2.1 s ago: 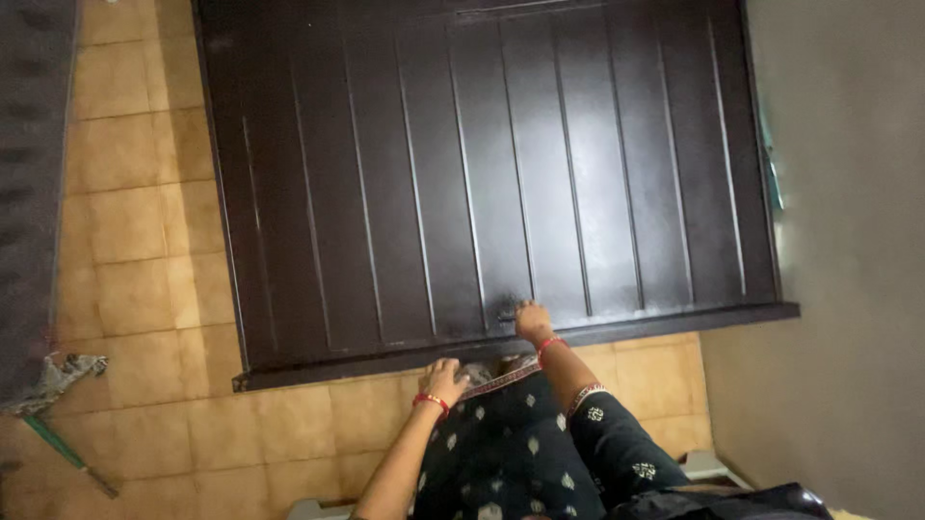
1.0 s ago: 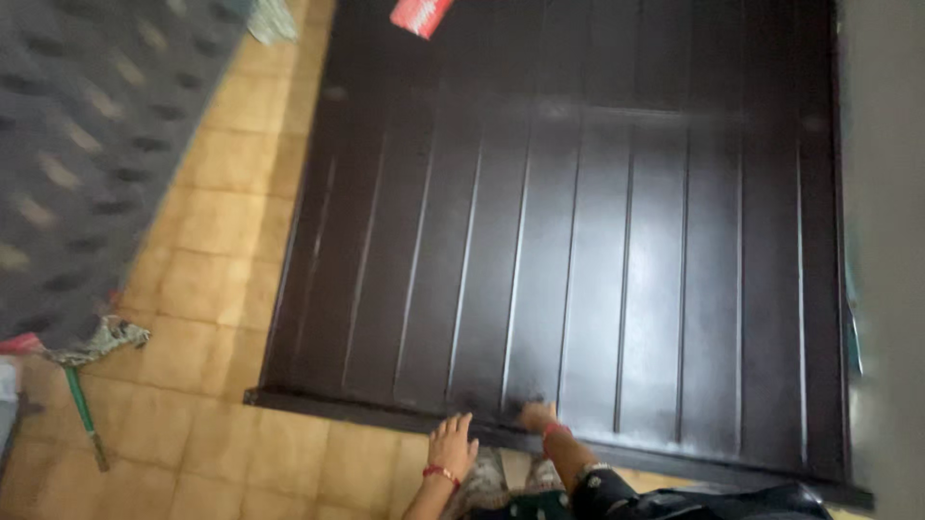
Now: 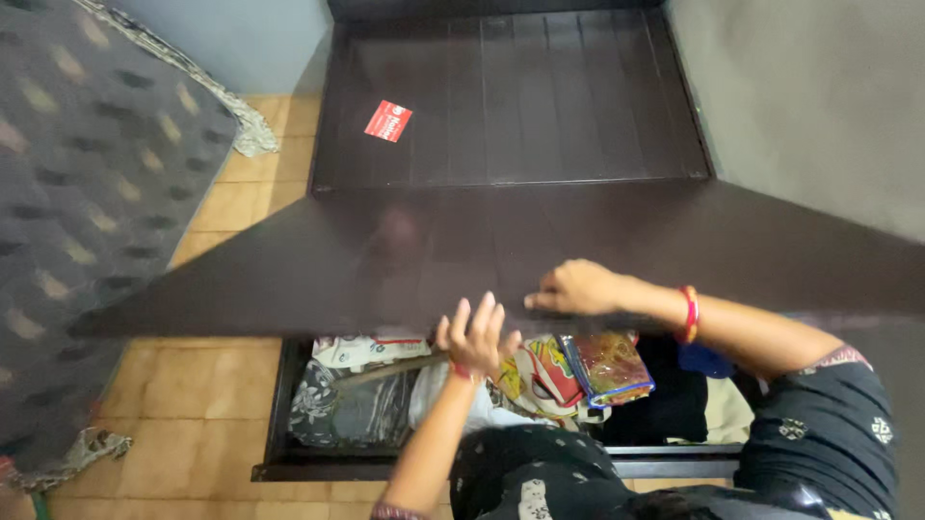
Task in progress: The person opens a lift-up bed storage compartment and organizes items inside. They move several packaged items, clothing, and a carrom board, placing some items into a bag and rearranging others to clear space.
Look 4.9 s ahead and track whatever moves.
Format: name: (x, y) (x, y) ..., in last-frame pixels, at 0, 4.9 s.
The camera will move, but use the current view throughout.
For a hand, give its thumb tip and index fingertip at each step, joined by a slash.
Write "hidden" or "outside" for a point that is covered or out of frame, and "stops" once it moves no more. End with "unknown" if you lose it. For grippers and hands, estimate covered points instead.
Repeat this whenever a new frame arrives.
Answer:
wooden pole: (419, 363) (507, 237)
right hand: (531, 305)/(550, 300) (500, 173)/(501, 182)

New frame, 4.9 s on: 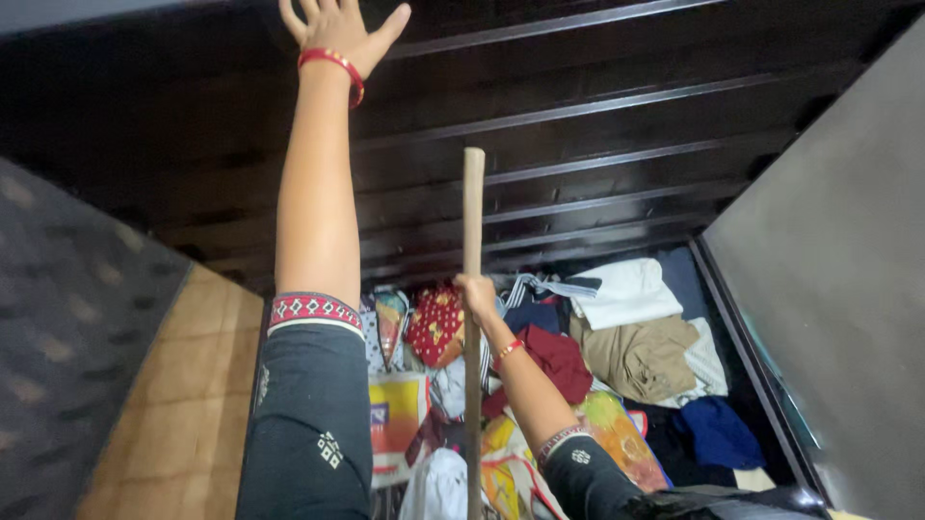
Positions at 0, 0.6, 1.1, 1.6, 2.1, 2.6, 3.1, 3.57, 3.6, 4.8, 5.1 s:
dark wooden bed lid: hidden (461, 131) (462, 137) (447, 139) (505, 426) stops
wooden pole: (473, 347) (437, 337) (412, 333) (413, 328) (429, 375) stops
right hand: (455, 278)/(457, 288) (417, 278)/(421, 291) (385, 285)/(391, 292) (401, 316)/(414, 316) (531, 442)/(545, 445) outside outside outside outside outside outside

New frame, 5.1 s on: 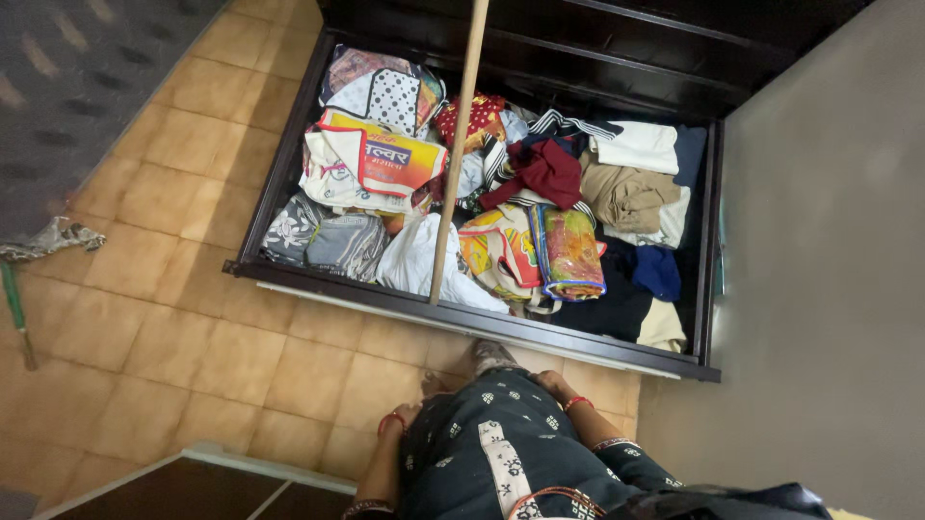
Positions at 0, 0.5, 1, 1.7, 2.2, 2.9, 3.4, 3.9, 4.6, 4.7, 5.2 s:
left hand: (430, 396)/(419, 405) (417, 405)/(408, 411) (409, 419)/(401, 427) (407, 415)/(401, 417) (406, 422)/(402, 431) (409, 407)/(405, 412) (414, 408)/(412, 415) (486, 368)/(473, 370) (537, 357)/(520, 359) (534, 363)/(517, 364) (542, 363)/(525, 366)
right hand: (521, 369)/(528, 382) (521, 375)/(525, 390) (511, 377)/(516, 389) (512, 387)/(512, 389) (511, 383)/(514, 385) (539, 391)/(543, 406) (555, 359)/(556, 368) (609, 288)/(600, 298) (601, 253)/(591, 254) (601, 250)/(592, 251) (602, 224)/(598, 226)

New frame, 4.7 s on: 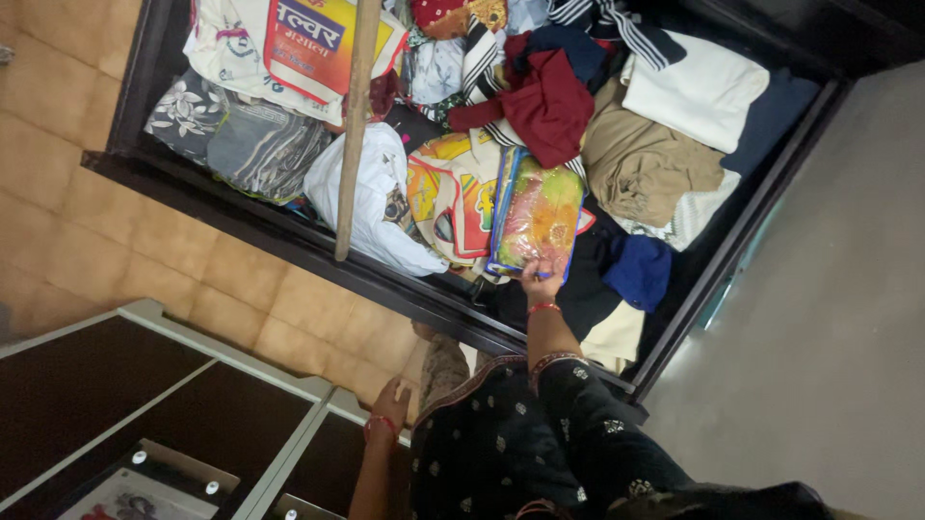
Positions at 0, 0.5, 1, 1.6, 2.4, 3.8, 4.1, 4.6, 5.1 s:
blue-edged clear clothing pouch: (538, 215) (541, 221) (460, 308) (341, 335) (310, 321) stops
yellow and red tote bag with green lettering: (454, 198) (454, 198) (454, 198) (454, 198) (454, 198) (454, 198) (454, 198) (486, 201) (489, 202)
left hand: (411, 382)/(400, 369) (419, 385)/(408, 375) (383, 390)/(400, 375) (329, 441)/(309, 420) (342, 418)/(334, 398) (326, 321)/(316, 304) (306, 322)/(305, 314) (317, 332)/(319, 330) (332, 318)/(336, 308)
right hand: (561, 251)/(550, 248) (566, 226)/(560, 227) (429, 357)/(427, 364) (378, 420)/(382, 424) (474, 399)/(474, 406) (433, 270)/(439, 276) (436, 271)/(439, 271) (417, 228)/(435, 228) (428, 248)/(439, 250)

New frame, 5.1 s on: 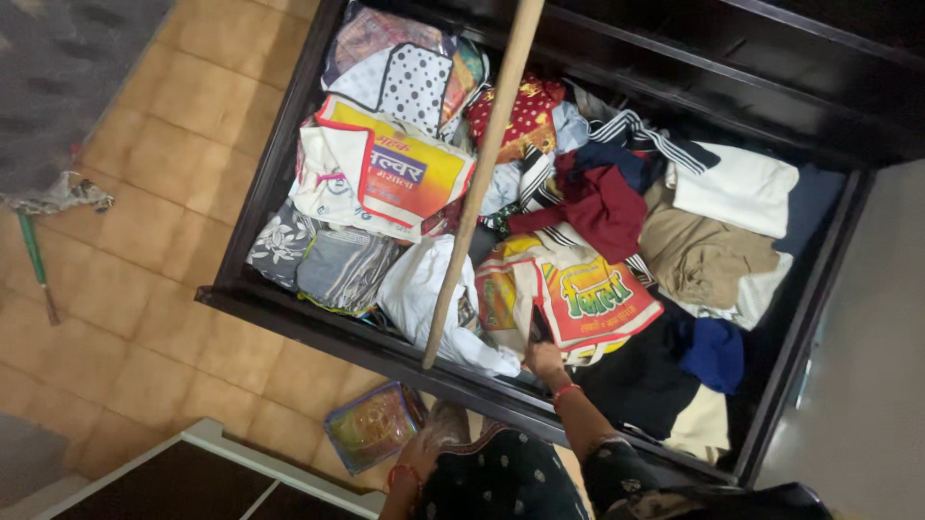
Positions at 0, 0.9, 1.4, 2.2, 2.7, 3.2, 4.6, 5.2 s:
yellow and red tote bag with green lettering: (564, 299) (558, 302) (552, 298) (558, 298) (556, 299) (554, 302) (540, 422) (543, 405)
left hand: (442, 432)/(440, 421) (548, 285)/(551, 273) (533, 260)/(534, 255) (533, 271)/(553, 267) (566, 260)/(569, 256) (557, 265)/(542, 269) (484, 474)/(480, 476) outside/(473, 482)
right hand: (517, 350)/(526, 350) (549, 343)/(554, 343) (554, 341)/(560, 344) (568, 366)/(564, 355) (572, 366)/(575, 367) (571, 366)/(577, 366) outside outside

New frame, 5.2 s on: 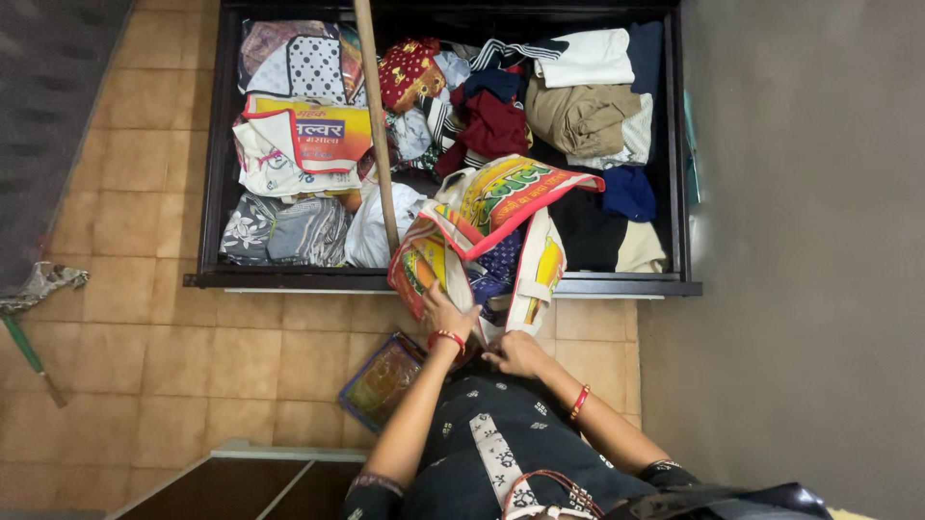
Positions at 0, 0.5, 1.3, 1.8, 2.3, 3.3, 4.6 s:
yellow and red tote bag with green lettering: (488, 243) (490, 246) (488, 251) (487, 247) (488, 250) (473, 254) (473, 278)
left hand: (478, 307)/(434, 278) (450, 315)/(452, 284) (426, 352)/(412, 306) (431, 345)/(415, 301) (432, 340)/(416, 296) (431, 331)/(422, 286) (428, 355)/(402, 326)
right hand: (486, 358)/(496, 357) (487, 367)/(495, 361) (449, 278)/(443, 266) (476, 250)/(474, 232) (478, 247)/(476, 224) (447, 171)/(447, 156) (490, 201)/(487, 195)

